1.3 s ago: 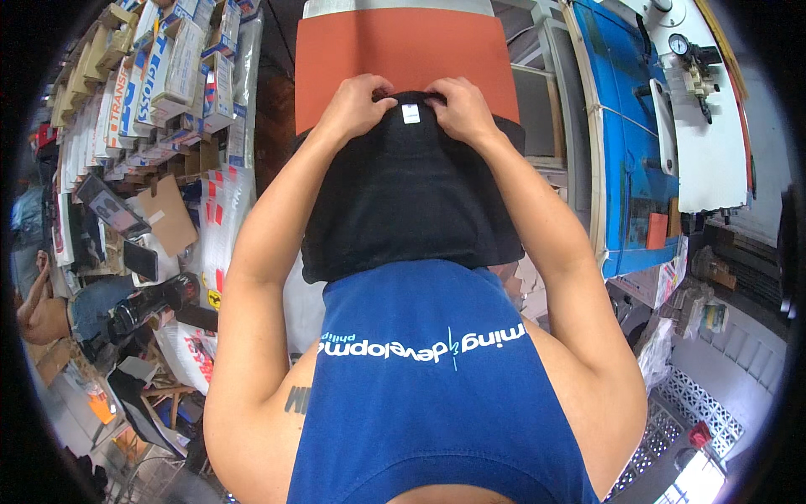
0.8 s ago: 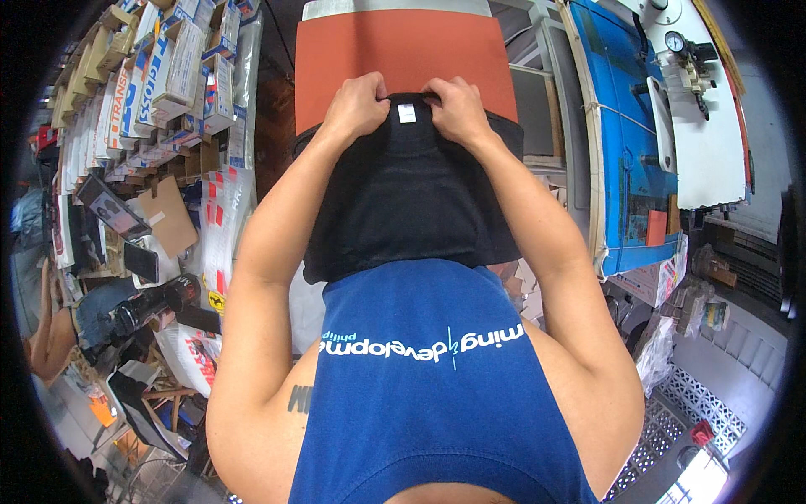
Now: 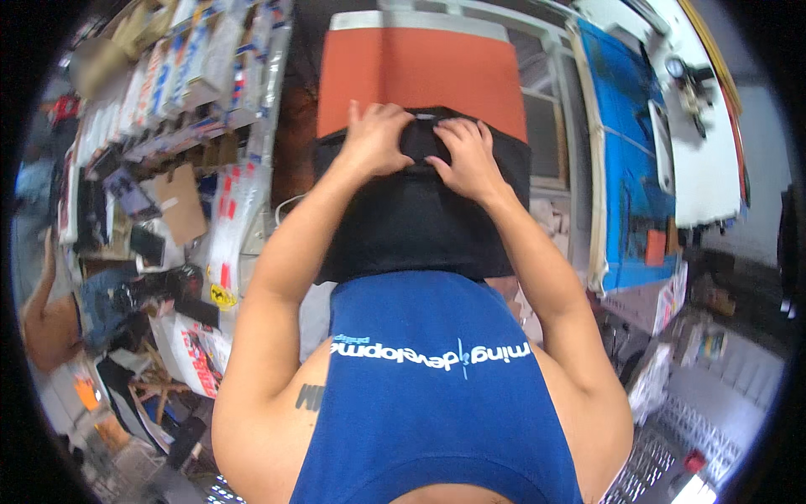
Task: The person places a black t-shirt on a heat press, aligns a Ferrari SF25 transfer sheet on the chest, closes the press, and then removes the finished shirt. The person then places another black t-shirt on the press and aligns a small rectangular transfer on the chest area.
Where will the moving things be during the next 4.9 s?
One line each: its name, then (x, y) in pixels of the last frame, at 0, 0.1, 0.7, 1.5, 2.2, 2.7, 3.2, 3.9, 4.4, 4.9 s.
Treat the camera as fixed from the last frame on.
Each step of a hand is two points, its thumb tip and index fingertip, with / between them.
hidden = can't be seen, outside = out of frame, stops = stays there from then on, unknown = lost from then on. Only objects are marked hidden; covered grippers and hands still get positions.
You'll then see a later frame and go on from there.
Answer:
small rectangular transfer label: hidden hidden hidden (79, 149) (434, 148) (424, 130) stops
left hand: (408, 160)/(412, 118) (416, 160)/(414, 123) (88, 148)/(85, 144) (84, 147)/(87, 150) (408, 174)/(407, 158) (410, 162)/(414, 147) (406, 161)/(413, 146) (407, 161)/(412, 144) (408, 162)/(413, 144) (403, 143)/(410, 132)
right hand: (433, 160)/(438, 129) (425, 155)/(427, 126) (425, 134)/(442, 117) (422, 131)/(436, 111) (439, 148)/(447, 134) (434, 164)/(442, 145) stops

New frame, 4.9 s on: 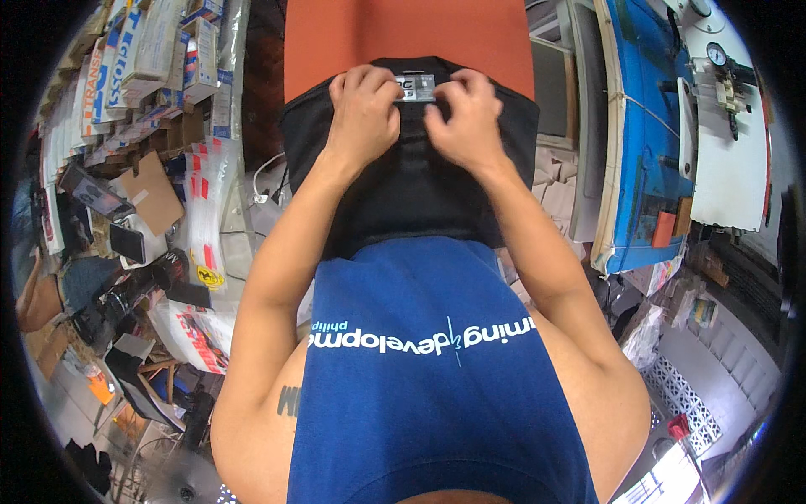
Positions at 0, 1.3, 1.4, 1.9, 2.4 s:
small rectangular transfer label: (413, 88) (409, 138) (409, 138) hidden hidden
blue and white heat press swing head: (659, 131) (589, 160) (553, 173) (427, 183) (389, 160)
left hand: (386, 101)/(394, 87) (328, 282)/(329, 279) (312, 268)/(315, 265) (319, 289)/(323, 289) (325, 287)/(327, 284)
right hand: (439, 111)/(446, 94) (619, 209)/(657, 210) (594, 213)/(687, 224) (452, 196)/(626, 203) (399, 196)/(449, 185)

